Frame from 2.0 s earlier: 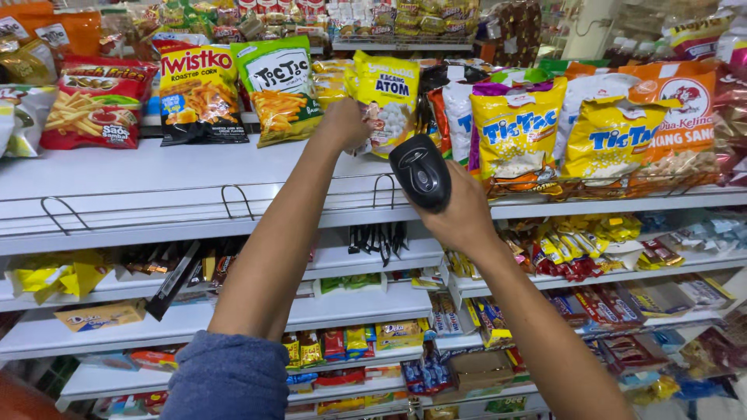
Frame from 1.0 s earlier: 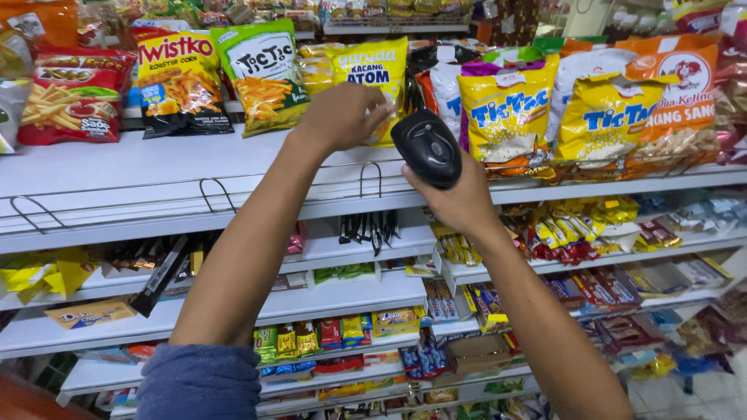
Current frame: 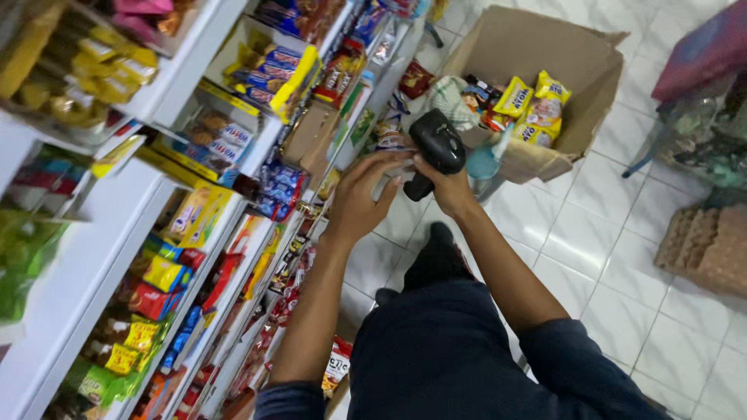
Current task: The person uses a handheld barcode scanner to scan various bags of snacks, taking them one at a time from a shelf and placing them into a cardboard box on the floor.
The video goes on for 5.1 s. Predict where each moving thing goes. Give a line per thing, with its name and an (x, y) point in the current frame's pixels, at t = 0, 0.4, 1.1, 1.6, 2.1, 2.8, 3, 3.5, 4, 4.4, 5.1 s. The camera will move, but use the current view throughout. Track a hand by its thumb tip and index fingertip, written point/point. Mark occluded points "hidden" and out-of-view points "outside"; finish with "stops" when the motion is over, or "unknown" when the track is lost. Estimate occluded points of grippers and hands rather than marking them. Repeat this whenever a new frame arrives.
black handheld barcode scanner: (438, 142) (487, 110) (511, 112) (521, 86) (490, 117) (467, 73) (491, 51) (467, 78) (483, 101) (485, 70) (474, 73)
yellow Kacang Atom snack bag: (549, 100) (549, 100) (549, 100) (531, 66) (445, 95) (427, 129) (431, 124) (449, 120) (444, 116) (455, 115) (440, 128)
green and white checked cloth: (451, 100) (451, 100) (451, 100) (451, 100) (451, 100) (458, 100) (469, 84) (472, 97) (485, 125) (493, 106) (475, 117)
left hand: (398, 180)/(397, 162) (471, 135)/(472, 118) (485, 116)/(482, 110) (478, 112)/(478, 110) (446, 104)/(434, 103) (426, 136)/(423, 135) (432, 129)/(423, 125) (469, 123)/(456, 112) (445, 126)/(422, 118) (446, 126)/(442, 120) (453, 125)/(426, 123)
right hand: (415, 159)/(411, 139) (471, 132)/(473, 114) (504, 107)/(499, 113) (510, 89)/(509, 88) (503, 134)/(486, 117) (463, 96)/(464, 86) (480, 86)/(480, 72) (466, 97)/(464, 75) (482, 117)/(474, 95) (483, 91)/(471, 92) (468, 99)/(466, 82)

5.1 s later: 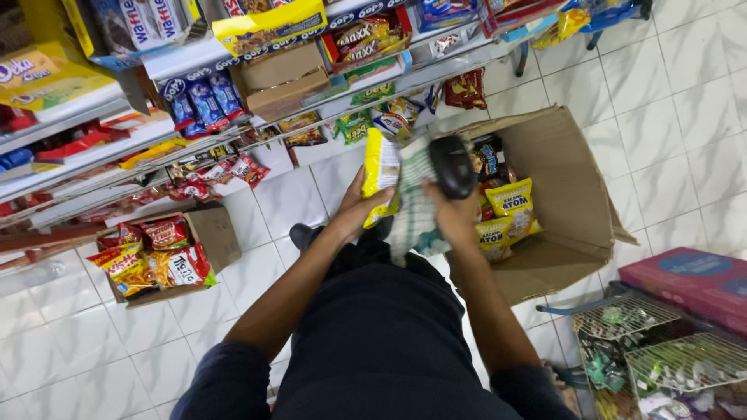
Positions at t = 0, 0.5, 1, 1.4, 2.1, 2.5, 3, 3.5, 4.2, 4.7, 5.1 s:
black handheld barcode scanner: (452, 166) (428, 152) (422, 160) (430, 155) (389, 188) (364, 145) (284, 106) (131, 46) hidden hidden hidden
yellow Kacang Atom snack bag: (381, 177) (361, 165) (367, 164) (370, 150) (345, 133) (321, 116) (211, 117) outside hidden hidden hidden
green and white checked cloth: (414, 201) (416, 179) (441, 164) stops
left hand: (392, 188)/(380, 159) (352, 175)/(354, 157) (356, 169)/(367, 162) (370, 178)/(365, 151) (361, 171)/(345, 136) (349, 172)/(320, 120) (213, 173)/(175, 117) outside unknown
right hand: (424, 180)/(440, 165) (419, 168)/(434, 156) (404, 178)/(414, 169) (408, 171)/(419, 159) (375, 207)/(380, 204) (340, 166)/(350, 153) (246, 142)/(263, 91) (88, 107)/(100, 34) unknown

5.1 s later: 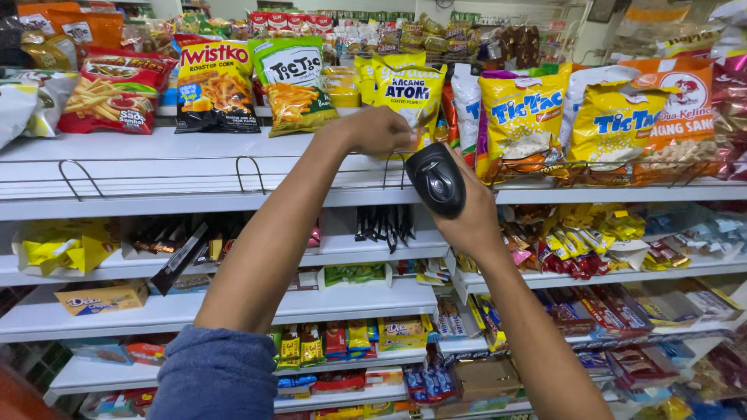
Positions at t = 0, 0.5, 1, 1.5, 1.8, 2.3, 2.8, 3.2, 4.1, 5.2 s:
black handheld barcode scanner: (435, 180) (441, 186) (550, 239) (642, 416) outside outside outside outside outside outside
yellow Kacang Atom snack bag: (409, 103) (410, 114) (414, 125) hidden hidden hidden hidden hidden hidden hidden
left hand: (411, 139)/(401, 142) (427, 148)/(421, 140) (470, 224)/(476, 213) (589, 399)/(600, 393) outside outside outside outside outside outside
right hand: (423, 196)/(441, 147) (424, 201)/(443, 166) (515, 242)/(518, 218) (606, 410)/(611, 395) outside outside outside outside outside outside

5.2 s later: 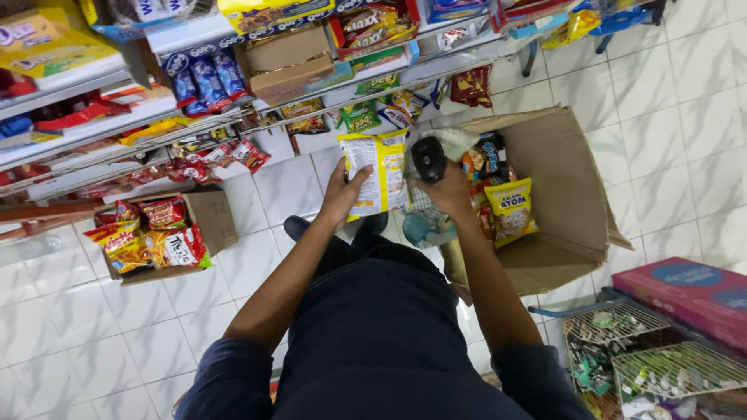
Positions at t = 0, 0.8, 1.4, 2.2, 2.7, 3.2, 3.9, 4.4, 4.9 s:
black handheld barcode scanner: (428, 159) (398, 159) (435, 167) (453, 151) (455, 148) (415, 130) (316, 171) (289, 160) (247, 129)
yellow Kacang Atom snack bag: (375, 173) (358, 153) (351, 151) (359, 158) (365, 144) (349, 158) (262, 160) (199, 176) (102, 148)
green and white checked cloth: (453, 147) (390, 180) (407, 171) (423, 176) (419, 168) (449, 159) stops
left hand: (369, 167)/(365, 156) (371, 172)/(373, 152) (339, 150)/(345, 135) (343, 155)/(347, 142) (352, 150)/(351, 133) (337, 167)/(330, 140) (264, 156)/(262, 150) (218, 190)/(208, 178) (109, 226)/(84, 183)
right hand: (413, 178)/(430, 159) (387, 175)/(399, 147) (420, 183)/(432, 163) (436, 164)/(446, 155) (437, 161)/(451, 147) (384, 146)/(393, 129) (310, 194)/(321, 179) (287, 145)/(282, 159) (217, 169)/(228, 130)

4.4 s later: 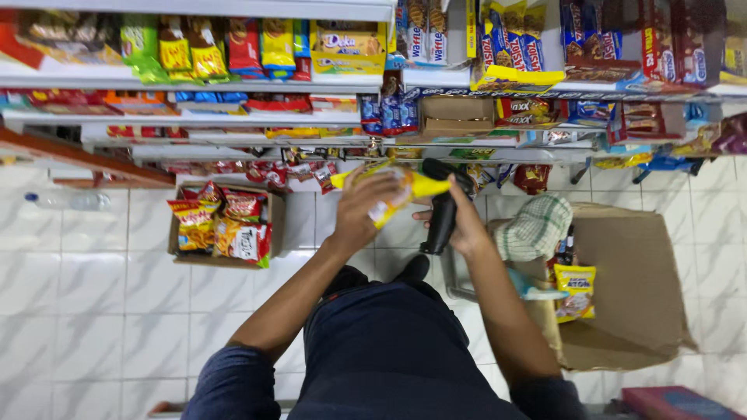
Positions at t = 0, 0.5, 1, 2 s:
black handheld barcode scanner: (444, 192) (456, 159) (532, 47) hidden
yellow Kacang Atom snack bag: (391, 189) (376, 149) outside hidden
left hand: (399, 205)/(400, 192) (334, 215)/(339, 173) (296, 84)/(314, 40) unknown
right hand: (451, 180)/(432, 191) (411, 186)/(430, 156) (438, 83)/(484, 14) unknown

